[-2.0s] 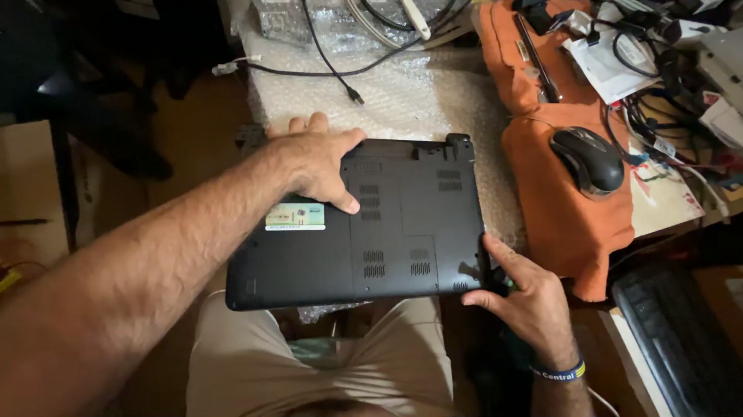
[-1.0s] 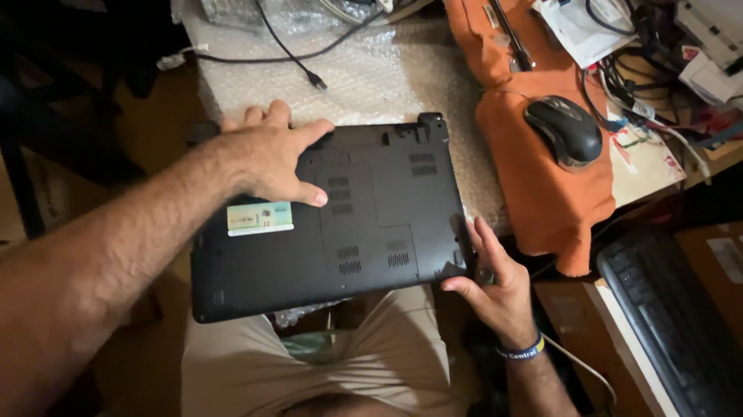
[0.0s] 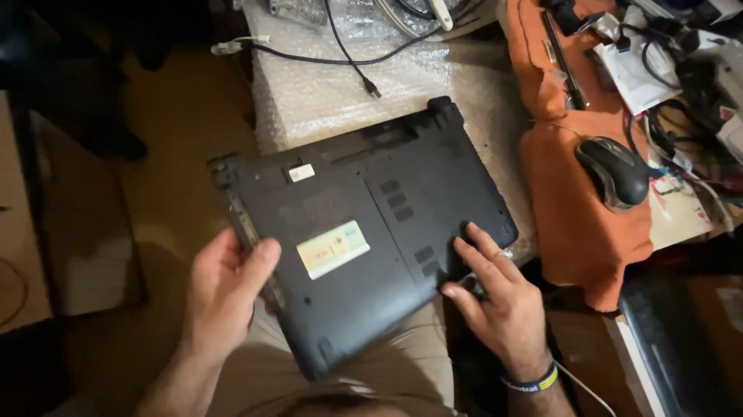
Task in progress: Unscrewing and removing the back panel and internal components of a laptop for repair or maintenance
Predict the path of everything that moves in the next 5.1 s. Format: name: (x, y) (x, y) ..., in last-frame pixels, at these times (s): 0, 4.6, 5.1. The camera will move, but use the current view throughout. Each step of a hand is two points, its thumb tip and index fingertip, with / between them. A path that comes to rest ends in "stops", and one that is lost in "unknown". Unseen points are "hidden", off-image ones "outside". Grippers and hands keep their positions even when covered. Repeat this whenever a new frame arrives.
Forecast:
black laptop: (362, 227) (375, 203) (375, 203)
clear plastic screw box: hidden outside (400, 239)
green and black screwdriver: (475, 286) outside (426, 262)
left hand: (273, 248)/(272, 252) (397, 226)/(394, 217) (341, 270)/(337, 232)
right hand: (444, 287)/(458, 241) outside (395, 276)/(420, 225)

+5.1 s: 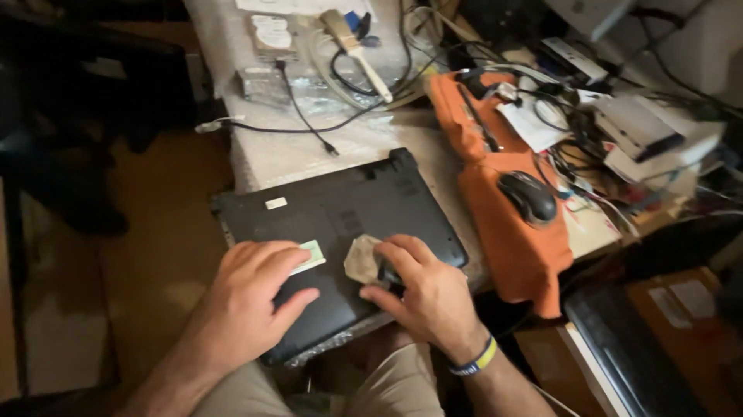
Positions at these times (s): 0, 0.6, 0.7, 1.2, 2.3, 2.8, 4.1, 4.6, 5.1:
clear plastic screw box: (365, 259) (335, 255) (335, 256) (342, 251) (343, 248) (342, 250) (343, 246) (357, 241) (366, 231)
green and black screwdriver: (389, 277) (355, 281) (349, 280) hidden hidden hidden (345, 201) (354, 201) (399, 205)
left hand: (316, 290)/(309, 256) (324, 293)/(321, 236) (324, 291)/(323, 234) (320, 283)/(323, 254) (319, 281)/(329, 249) (326, 284)/(333, 235) (320, 276)/(328, 263) (336, 270)/(342, 237) (355, 270)/(356, 238)
right hand: (363, 292)/(381, 246) (335, 288)/(342, 253) (335, 287)/(339, 256) (347, 277)/(330, 261) (337, 276)/(333, 268) (337, 271)/(338, 261) (345, 197)/(327, 184) (350, 191)/(343, 182) (386, 194)/(383, 177)

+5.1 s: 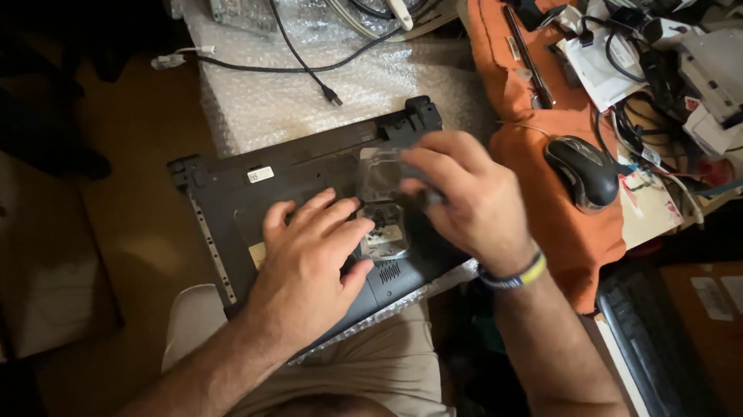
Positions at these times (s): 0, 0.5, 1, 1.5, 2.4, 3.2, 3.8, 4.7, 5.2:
green and black screwdriver: (427, 195) (478, 251) (452, 252) (461, 252) (494, 273) (336, 416) (290, 379) (269, 288) (256, 288)
left hand: (366, 265)/(368, 229) (357, 277)/(357, 241) (339, 280)/(340, 249) (361, 266)/(361, 244) (331, 253)/(326, 258) outside (164, 411)/(154, 391) (243, 321)/(240, 301) (242, 320)/(238, 302)
right hand: (411, 178)/(409, 156) (486, 251)/(489, 247) (446, 251)/(455, 246) (472, 254)/(472, 246) (500, 275)/(502, 270) outside/(341, 398) (293, 395)/(304, 369) (267, 301)/(280, 284) (254, 307)/(265, 284)

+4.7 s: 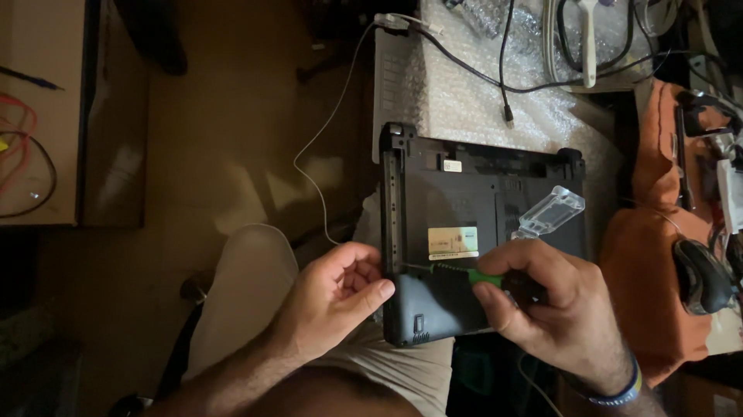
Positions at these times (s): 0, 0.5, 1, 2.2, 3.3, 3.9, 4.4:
black laptop: (483, 237) (481, 236) (480, 236) (483, 244) (491, 254) (500, 243) (482, 233)
green and black screwdriver: (478, 276) (471, 272) hidden (424, 277) hidden (622, 342) (637, 352)
left hand: (390, 287)/(386, 267) (391, 287)/(386, 268) (396, 295)/(387, 268) (392, 294)/(382, 265) (387, 291)/(380, 262) (379, 260)/(372, 272) (355, 266)/(360, 268)
right hand: (479, 288)/(488, 277) (468, 289)/(476, 271) (422, 275)/(472, 268) (411, 286)/(435, 266) (401, 286)/(462, 257) (626, 352)/(626, 335) (643, 359)/(648, 357)

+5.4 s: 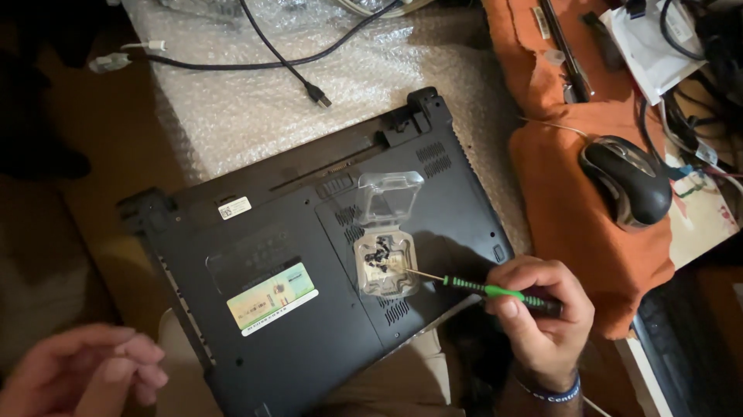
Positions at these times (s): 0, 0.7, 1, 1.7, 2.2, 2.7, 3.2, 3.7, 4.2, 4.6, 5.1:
black laptop: (319, 262) (319, 262) (319, 262) (319, 262) (319, 262) (319, 262) (319, 262) (319, 262) (356, 253) (343, 256) (329, 260)
green and black screwdriver: (492, 291) (473, 285) (471, 284) (487, 296) (512, 312) (517, 378) (508, 386) (450, 391) (173, 231) (140, 236) (143, 236)
left hand: (124, 349)/(129, 340) (170, 373)/(176, 352) (230, 348)/(235, 331) (384, 278)/(359, 290) (391, 282)/(382, 289) (390, 331)/(396, 328) (379, 392)/(383, 385) outside/(176, 394) (168, 273)/(183, 246) (190, 268)/(193, 249) (188, 268)/(191, 252)
right hand: (503, 298)/(508, 292) (474, 290)/(484, 285) (472, 291)/(483, 284) (495, 304)/(501, 295) (524, 322)/(526, 313) (544, 406)/(534, 375) (523, 405)/(529, 379) outside/(468, 373) (182, 254)/(183, 228) (147, 258)/(141, 228) (146, 256)/(144, 227)

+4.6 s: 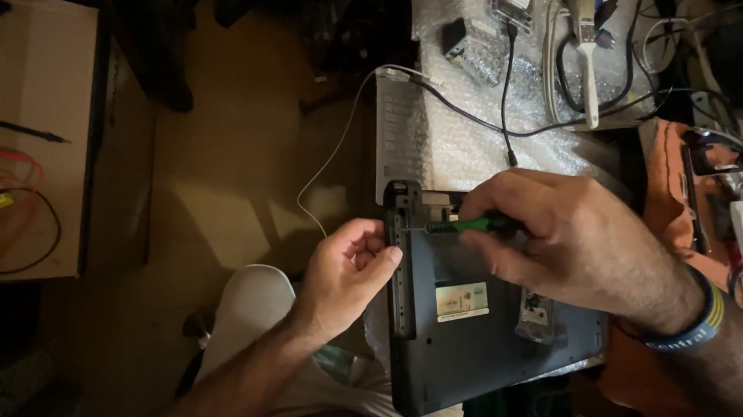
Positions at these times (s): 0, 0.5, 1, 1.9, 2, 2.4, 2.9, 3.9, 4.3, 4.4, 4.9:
black laptop: (495, 293) (494, 292) (494, 292) (493, 296) (493, 296) (493, 298) (494, 301) (504, 305) stops
green and black screwdriver: (470, 225) (464, 224) (461, 227) (434, 217) (431, 216) hidden hidden (439, 217) (434, 219) (432, 219) hidden
left hand: (397, 252)/(397, 237) (397, 251)/(396, 240) (397, 251)/(397, 239) (393, 249)/(390, 239) (392, 250)/(389, 239) (392, 250)/(389, 240) (388, 244)/(386, 242) (381, 228)/(377, 243) (380, 232)/(381, 245) stops
right hand: (468, 242)/(473, 220) (460, 240)/(467, 219) (459, 244)/(462, 222) (411, 224)/(464, 212) (413, 230)/(435, 199) (412, 222)/(448, 195) (409, 225)/(472, 209) (423, 234)/(443, 207) (402, 230)/(446, 198) (413, 233)/(437, 197) (408, 231)/(456, 207)

